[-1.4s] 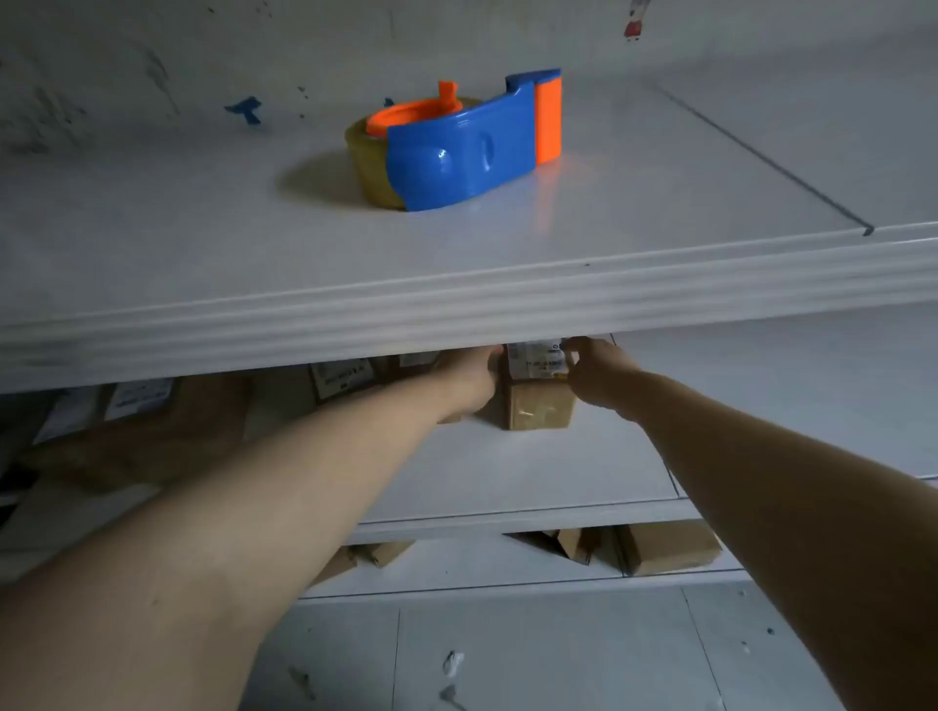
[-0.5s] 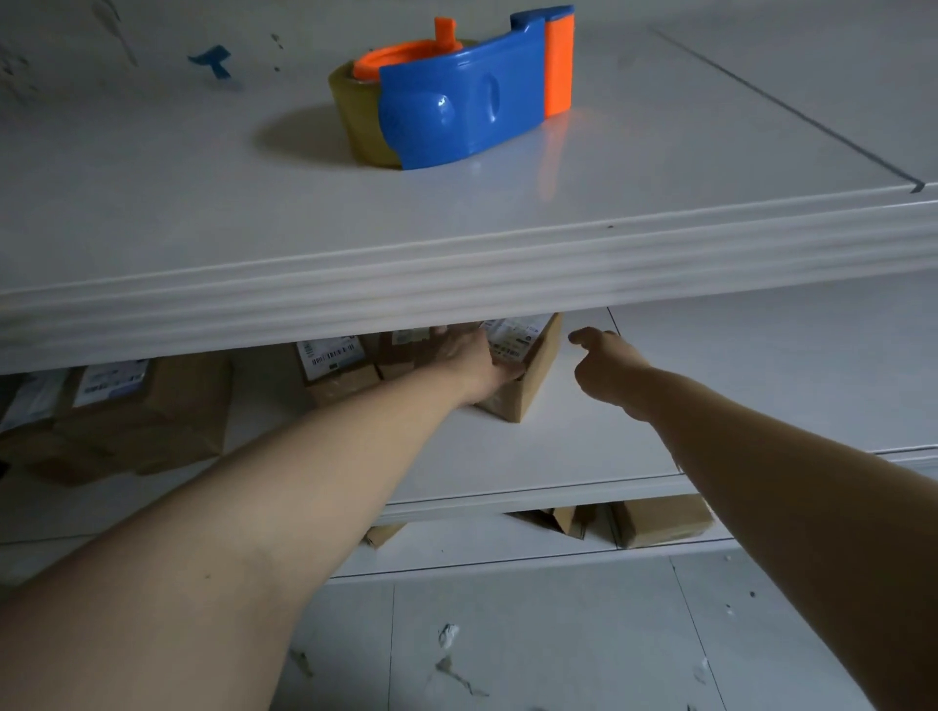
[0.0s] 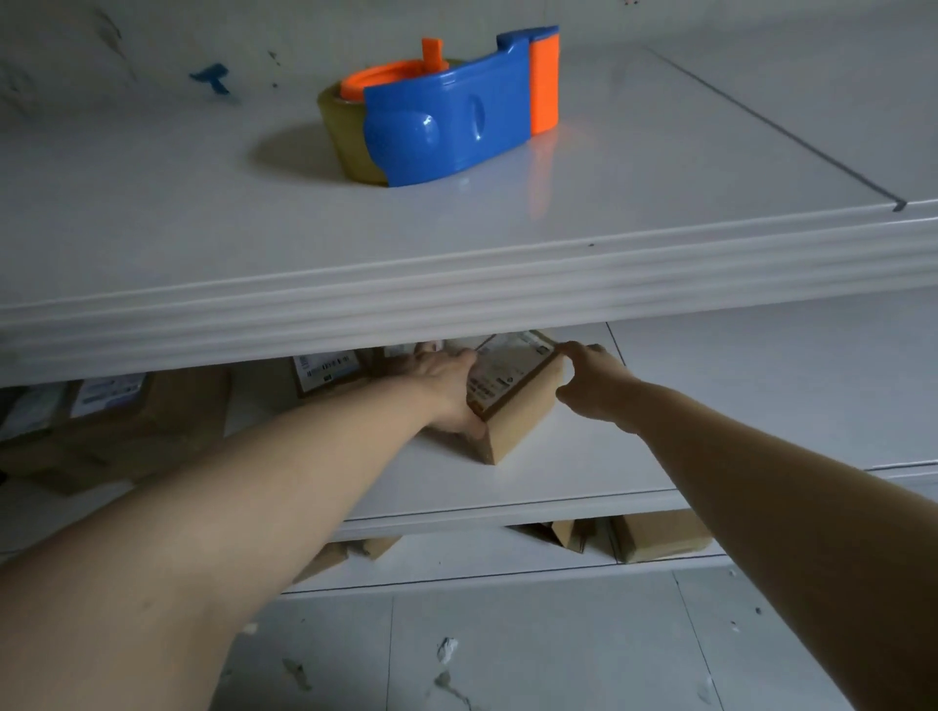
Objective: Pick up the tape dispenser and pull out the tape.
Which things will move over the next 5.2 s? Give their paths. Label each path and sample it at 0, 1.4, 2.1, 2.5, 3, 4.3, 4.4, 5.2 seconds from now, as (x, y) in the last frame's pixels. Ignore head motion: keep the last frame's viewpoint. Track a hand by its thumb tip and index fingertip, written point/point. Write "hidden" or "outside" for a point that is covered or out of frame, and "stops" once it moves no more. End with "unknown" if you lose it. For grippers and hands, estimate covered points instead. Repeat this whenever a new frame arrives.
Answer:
blue and orange tape dispenser: (444, 114) (444, 114) (444, 114) (444, 114) (444, 114) (468, 110) (477, 111) (359, 109)
small cardboard box with shipping label: (513, 393) (487, 430) (446, 471) (456, 468) (449, 449) stops
left hand: (487, 438)/(476, 360) (429, 453)/(416, 423) (412, 455)/(421, 443) (404, 437)/(428, 391) (428, 403)/(414, 379) (342, 74)/(366, 50) (400, 80)/(388, 39) (287, 270)/(204, 76)
right hand: (572, 383)/(553, 344) (531, 412)/(535, 372) (499, 440)/(500, 417) (499, 476)/(501, 445) (500, 464)/(497, 412) (487, 230)/(465, 237) (511, 169)/(475, 169) (534, 267)/(465, 262)

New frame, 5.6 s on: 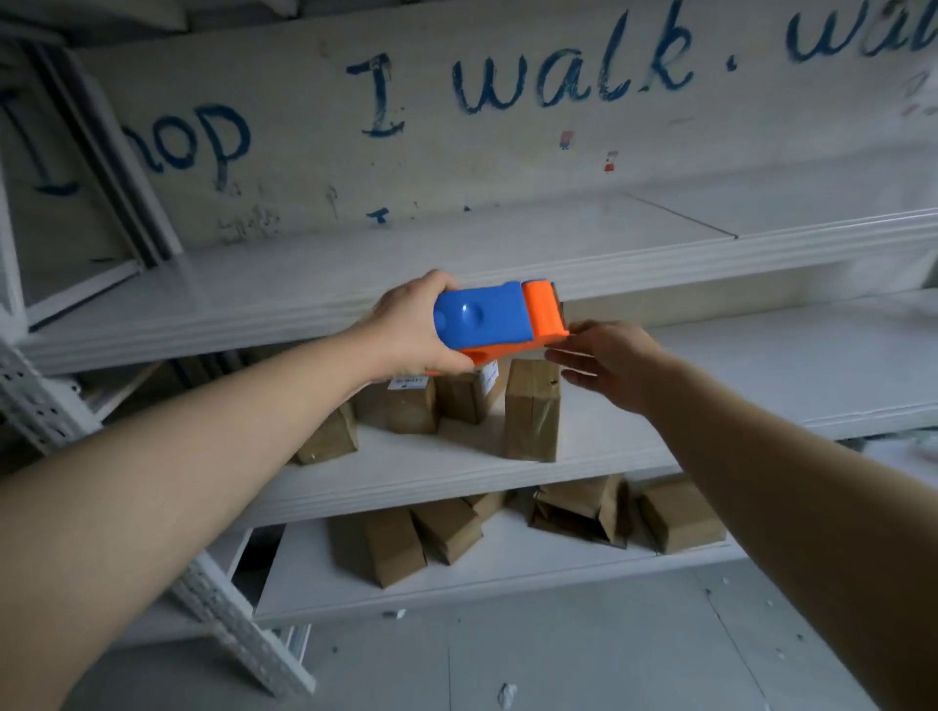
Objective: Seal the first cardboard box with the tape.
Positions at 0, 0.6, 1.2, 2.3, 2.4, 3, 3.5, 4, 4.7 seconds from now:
blue and orange tape dispenser: (491, 323) (511, 441) (467, 392) (473, 378) (473, 378) (472, 388) (479, 389) (472, 393) (447, 414)
left hand: (475, 366)/(461, 303) (497, 466)/(490, 425) (443, 403)/(451, 372) (452, 377)/(462, 350) (451, 379)/(461, 352) (450, 388)/(458, 361) (453, 389)/(461, 362) (447, 392)/(454, 365) (425, 415)/(436, 385)
right hand: (564, 339)/(548, 331) (570, 430)/(569, 430) (578, 377)/(575, 374) (579, 366)/(579, 370) (578, 369)/(580, 372) (562, 390)/(563, 397) (542, 402)/(566, 338) (531, 417)/(531, 342) (563, 424)/(539, 353)

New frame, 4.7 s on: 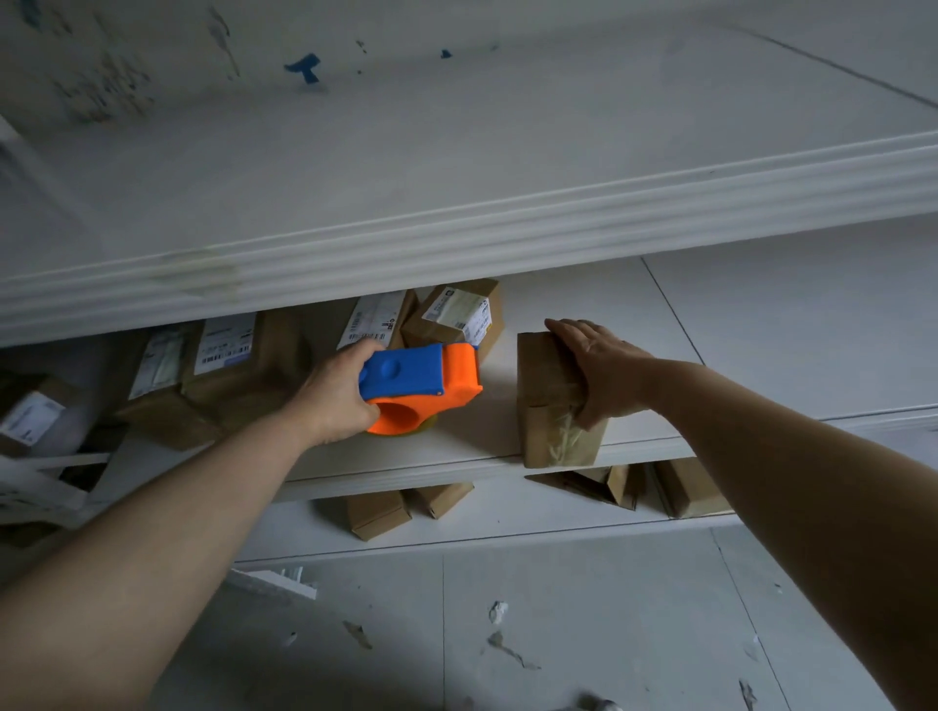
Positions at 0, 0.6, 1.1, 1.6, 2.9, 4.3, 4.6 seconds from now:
blue and orange tape dispenser: (418, 386) (459, 405) (489, 389) (519, 386) (413, 422) (512, 375) (423, 385)
small cardboard box with shipping label: (557, 399) (561, 418) (541, 416) (546, 432) (542, 421) (575, 407) (569, 402)
left hand: (376, 411)/(392, 365) (424, 428)/(434, 389) (443, 409)/(457, 363) (468, 400)/(494, 339) (368, 439)/(388, 393) (456, 392)/(471, 338) (380, 402)/(393, 351)
right hand: (574, 428)/(546, 314) (540, 443)/(507, 318) (575, 456)/(569, 338) (570, 459)/(569, 347) (533, 480)/(532, 366) (575, 431)/(572, 308) (577, 434)/(572, 310)

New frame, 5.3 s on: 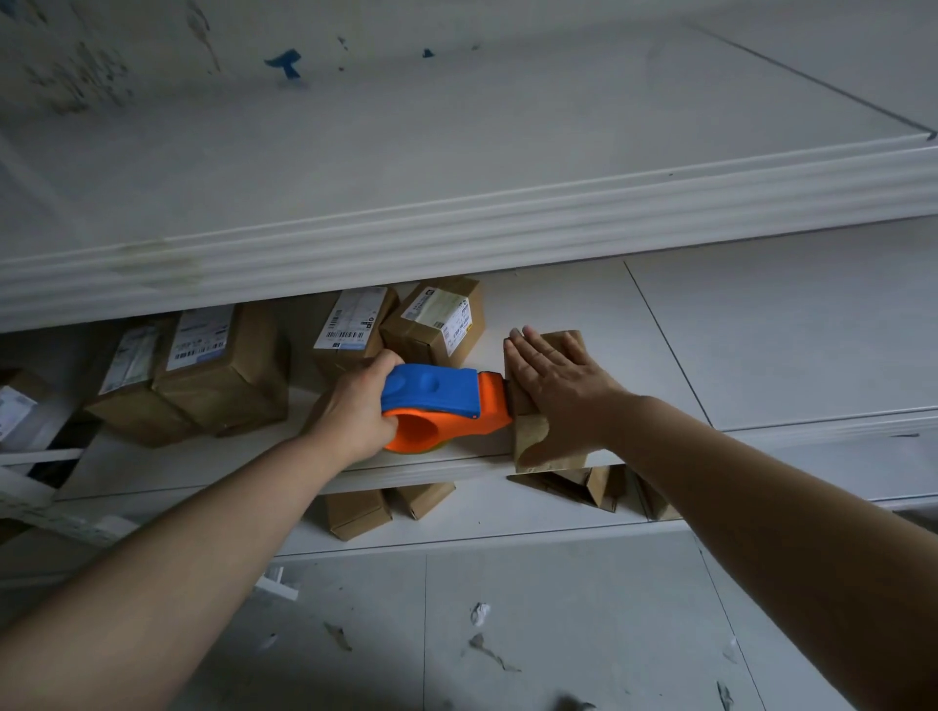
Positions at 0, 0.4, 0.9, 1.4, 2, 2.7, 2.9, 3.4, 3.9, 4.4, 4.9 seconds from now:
blue and orange tape dispenser: (441, 405) (437, 404) (487, 397) (445, 392) (381, 415) (396, 417) (396, 419) (426, 391) (386, 389) (421, 414) (420, 416)
small cardboard box with shipping label: (548, 405) (549, 412) (523, 431) (527, 427) (517, 427) (518, 427) (517, 426) (502, 426) (528, 418) stops
left hand: (401, 423)/(409, 372) (394, 420)/(405, 369) (437, 401)/(459, 350) (390, 396)/(417, 345) (336, 426)/(350, 382) (352, 431)/(361, 383) (351, 434)/(359, 386) (375, 407)/(379, 349) (339, 401)/(348, 345) (375, 418)/(381, 374) (377, 419)/(381, 380)
right hand: (510, 459)/(504, 337) (523, 437)/(499, 317) (551, 476)/(561, 357) (540, 462)/(545, 350) (539, 467)/(541, 355) (500, 502)/(476, 402) (483, 477)/(474, 370) (503, 464)/(524, 344) (536, 452)/(549, 329) (546, 458)/(556, 327) (498, 471)/(483, 356)

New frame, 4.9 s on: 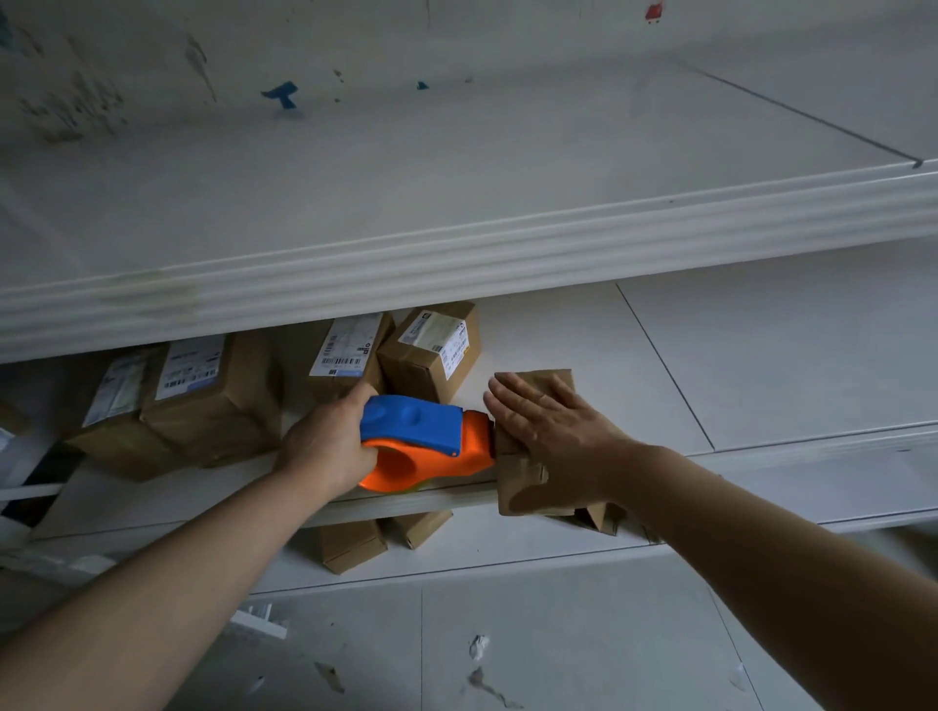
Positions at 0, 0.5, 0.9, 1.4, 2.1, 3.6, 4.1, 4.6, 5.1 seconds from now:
blue and orange tape dispenser: (421, 441) (449, 430) (484, 429) (353, 423) (392, 447) (336, 490) (368, 467) (332, 459) (344, 455)
small cardboard box with shipping label: (539, 443) (510, 451) (514, 472) (516, 449) (521, 447) (535, 453) (535, 452) (485, 449) (476, 448)
left hand: (377, 446)/(381, 405) (393, 428)/(404, 381) (428, 431)/(462, 365) (300, 432)/(325, 382) (349, 450)/(368, 412) (333, 448)/(362, 429) (346, 507)/(350, 440) (280, 478)/(314, 440) (297, 476)/(329, 448)
right hand: (503, 497)/(486, 380) (543, 487)/(545, 371) (514, 494)/(527, 370) (545, 489)/(533, 370) (467, 524)/(467, 403) (498, 500)/(453, 417) (506, 502)/(455, 408) (460, 483)/(430, 382) (458, 489)/(443, 374)

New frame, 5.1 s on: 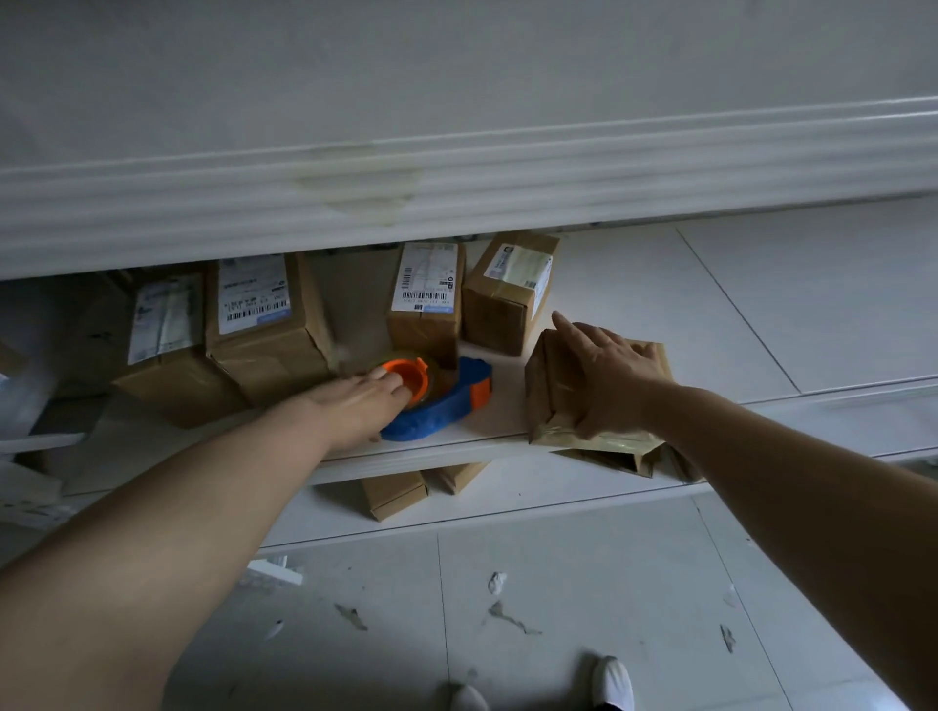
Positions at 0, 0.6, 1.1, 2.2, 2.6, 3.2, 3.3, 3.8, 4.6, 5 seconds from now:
blue and orange tape dispenser: (431, 399) (419, 382) stops
small cardboard box with shipping label: (595, 390) (622, 402) (650, 378) (626, 372) (618, 377) (635, 354) (636, 354) (644, 360) (730, 310) (751, 304)
left hand: (384, 421)/(412, 392) (524, 408)/(570, 308) (594, 363)/(574, 361) (594, 348)/(558, 372) (563, 325)/(533, 352) (567, 352)/(553, 340) (573, 354)/(564, 341) (624, 380)/(607, 367) (585, 367)/(571, 347) (562, 336)/(555, 325)
right hand: (574, 433)/(555, 312) (571, 417)/(597, 302) (592, 415)/(589, 291) (662, 348)/(651, 341) (677, 335)/(651, 347) (687, 340)/(668, 318) (688, 356)/(670, 320) (687, 385)/(672, 342) (713, 326)/(710, 278) (646, 336)/(626, 295)

